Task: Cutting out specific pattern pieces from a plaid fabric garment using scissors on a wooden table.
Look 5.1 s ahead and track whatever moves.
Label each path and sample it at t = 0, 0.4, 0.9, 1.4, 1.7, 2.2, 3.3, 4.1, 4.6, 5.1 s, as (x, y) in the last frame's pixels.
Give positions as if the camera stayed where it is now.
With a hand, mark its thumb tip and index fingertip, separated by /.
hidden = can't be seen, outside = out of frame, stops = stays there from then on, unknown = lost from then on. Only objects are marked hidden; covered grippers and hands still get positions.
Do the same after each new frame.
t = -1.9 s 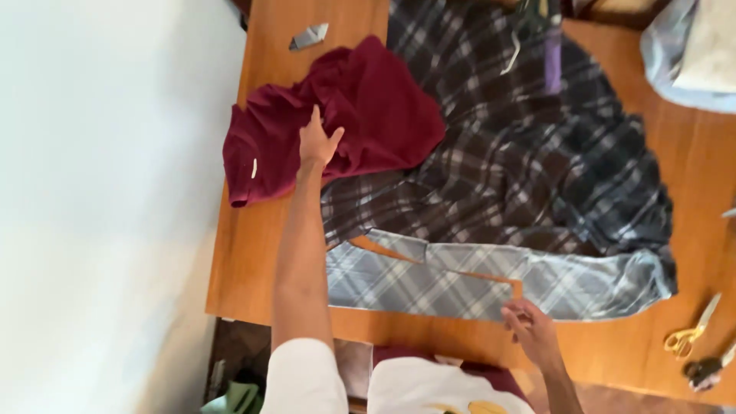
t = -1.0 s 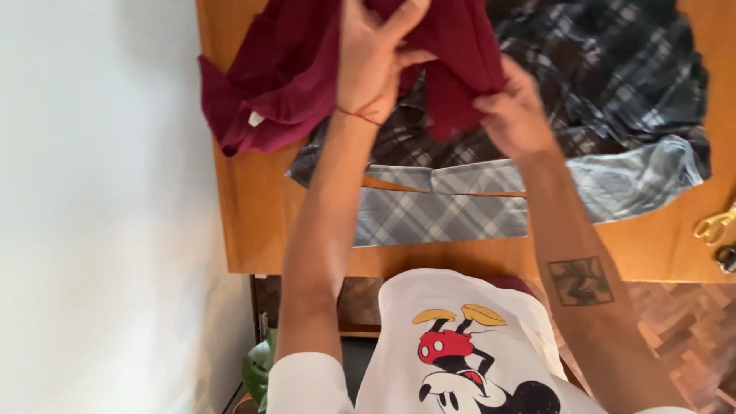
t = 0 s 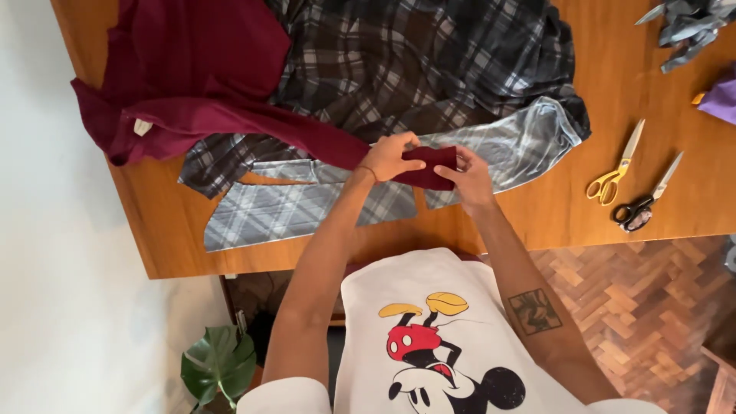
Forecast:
maroon long-sleeved top: (213, 92) (228, 103) (211, 105) (226, 101) (213, 95) (215, 83) (203, 95) (202, 101) stops
left hand: (424, 165)/(418, 149) (430, 166)/(422, 150) (381, 114)/(369, 100) (351, 104)/(346, 98) (362, 111)/(355, 103) (376, 115)/(366, 106) (409, 166)/(404, 151) (403, 161)/(396, 147) stops
right hand: (437, 168)/(441, 148) (449, 159)/(455, 149) unknown

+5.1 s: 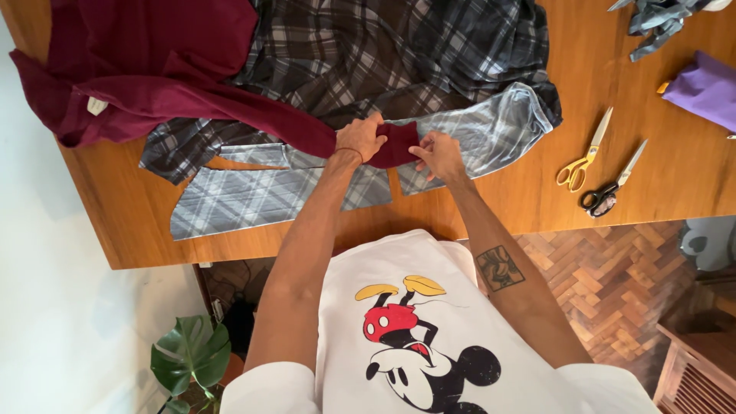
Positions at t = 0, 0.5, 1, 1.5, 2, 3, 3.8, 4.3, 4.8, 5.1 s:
maroon long-sleeved top: (167, 71) (165, 72) (159, 71) (159, 71) (157, 73) (153, 73) (156, 100) (158, 119) stops
gold-handled scissors: (587, 159) (587, 159) (587, 159) (587, 159) (587, 159) (587, 159) (576, 160) (473, 238) (441, 220) (443, 216)
dark plaid garment: (385, 64) (385, 64) (385, 64) (385, 64) (385, 64) (385, 64) (385, 64) (385, 64) (298, 119) (312, 111)
right hand: (412, 149)/(420, 149) (412, 150)/(418, 152) (432, 148)/(433, 146) (419, 182)/(422, 154) (414, 180)/(418, 155) (491, 161)/(484, 150) (564, 176)/(596, 173) (486, 247)/(483, 266) (448, 233)/(445, 247) (451, 229)/(448, 246)

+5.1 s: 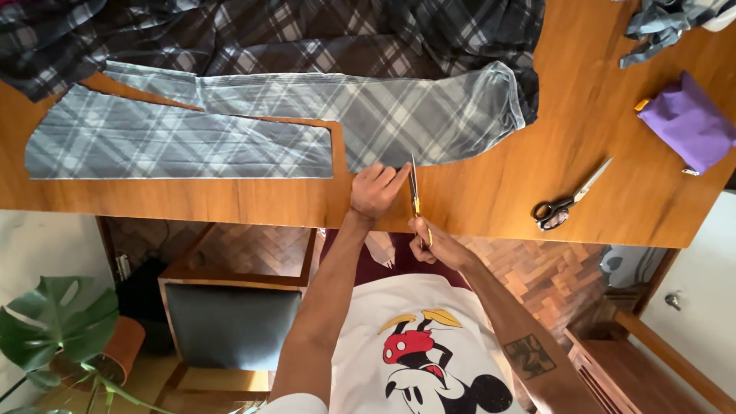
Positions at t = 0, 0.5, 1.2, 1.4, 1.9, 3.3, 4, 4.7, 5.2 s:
gold-handled scissors: (416, 205) (418, 201) (415, 193) (416, 193) (415, 191) (414, 180) (413, 178) (412, 172) (410, 168)
left hand: (399, 181)/(408, 163) (399, 176)/(406, 163) (401, 172)/(408, 162) (400, 173)/(407, 162) (399, 176)/(405, 163) (399, 182)/(406, 166) (401, 181)/(406, 168) (408, 189)/(407, 172) (411, 194)/(408, 170)
right hand: (421, 219)/(411, 235) (421, 217)/(415, 233) (417, 214)/(414, 229) (419, 214)/(414, 229) (414, 215)/(415, 229) (412, 203)/(416, 218) (413, 196)/(411, 214) (416, 190)/(411, 210) (411, 188)/(407, 203)

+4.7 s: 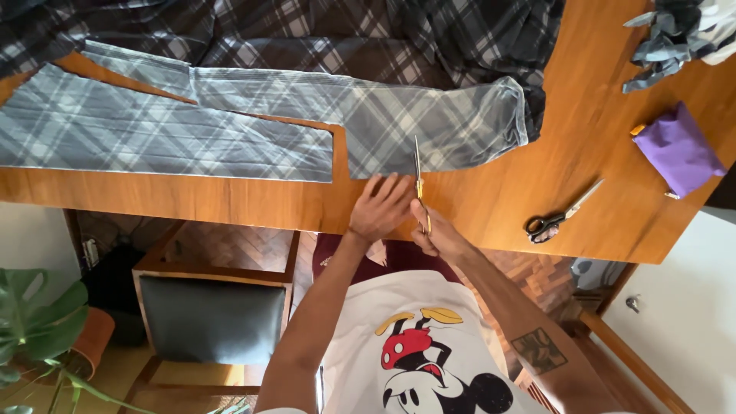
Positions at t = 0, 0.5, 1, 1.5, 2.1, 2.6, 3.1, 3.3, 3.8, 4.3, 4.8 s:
gold-handled scissors: (420, 186) (418, 182) (420, 178) (420, 172) (423, 163) (420, 160) (421, 155) (420, 157) (469, 144) (478, 60) (496, 41)
dark plaid garment: (336, 41) (333, 42) (335, 40) (334, 45) (339, 47) (336, 46) (339, 43) (345, 49) (419, 10) outside outside
left hand: (411, 201)/(411, 184) (413, 205)/(411, 181) (414, 205)/(410, 182) (417, 204)/(411, 183) (416, 205)/(412, 185) (417, 205)/(414, 184) (417, 205)/(415, 182) (417, 204)/(413, 182) (439, 195)/(433, 168) (456, 130)/(430, 102) (446, 107)/(396, 92)
right hand: (419, 202)/(410, 220) (414, 200)/(406, 213) (417, 195)/(412, 213) (414, 191)/(406, 203) (421, 180)/(417, 202) (415, 177)/(413, 197) (418, 171)/(420, 194) (419, 171)/(421, 192) (480, 157)/(497, 175) (495, 71)/(531, 67) (517, 55)/(548, 51)

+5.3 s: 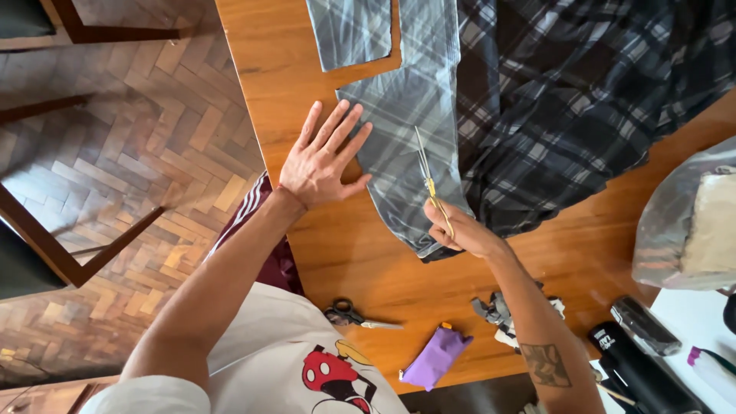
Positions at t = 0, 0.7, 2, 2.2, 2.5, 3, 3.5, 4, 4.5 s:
gold-handled scissors: (430, 185) (435, 187) (433, 188) (434, 191) (430, 182) (429, 183) (427, 174) (421, 165) (416, 170)
dark plaid garment: (552, 92) (546, 86) (543, 88) (546, 83) (540, 84) (546, 77) (552, 75) (544, 66) (540, 71)
left hand: (368, 176)/(370, 124) (398, 205)/(403, 153) (398, 205)/(399, 158) (397, 204)/(400, 158) (399, 206)/(401, 150) (397, 202)/(398, 154) (399, 201)/(401, 154) (397, 203)/(406, 157) (408, 201)/(406, 149)
right hand: (429, 203)/(435, 220) (431, 213)/(434, 221) (431, 210)/(438, 225) (426, 216)/(438, 227) (428, 205)/(436, 223) (424, 206)/(433, 220) (425, 197)/(432, 214) (425, 183)/(432, 208) (415, 189)/(404, 210)

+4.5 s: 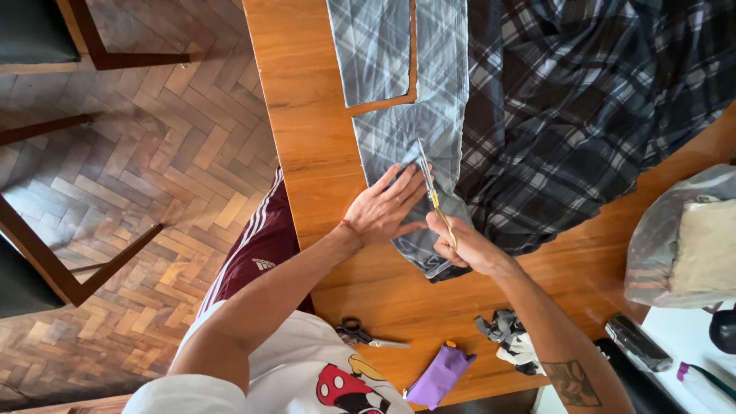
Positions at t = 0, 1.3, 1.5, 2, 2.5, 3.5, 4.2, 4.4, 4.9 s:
gold-handled scissors: (434, 197) (426, 174) (427, 173) (423, 157) (422, 148) (480, 246) (425, 232) (407, 236) (398, 264)
dark plaid garment: (550, 115) (550, 103) (552, 100) (552, 102) (548, 104) (611, 189) stops
small square plaid fabric piece: hidden hidden hidden hidden hidden (350, 141) (313, 96) (292, 95) (300, 135)
left hand: (426, 225)/(426, 177) (418, 229)/(419, 185) (420, 229)/(421, 184) (419, 230)/(420, 186) (415, 231)/(419, 184) (357, 189)/(376, 167) (321, 129)/(328, 95) (319, 128)/(336, 105) (354, 104)/(381, 91)
right hand: (435, 215)/(418, 232) (423, 196)/(417, 213) (425, 193)/(417, 207) (421, 178)/(417, 199) (420, 166)/(418, 188) (459, 260)/(457, 265) (405, 235)/(416, 240) (389, 238)/(400, 248) (371, 213)/(388, 221)

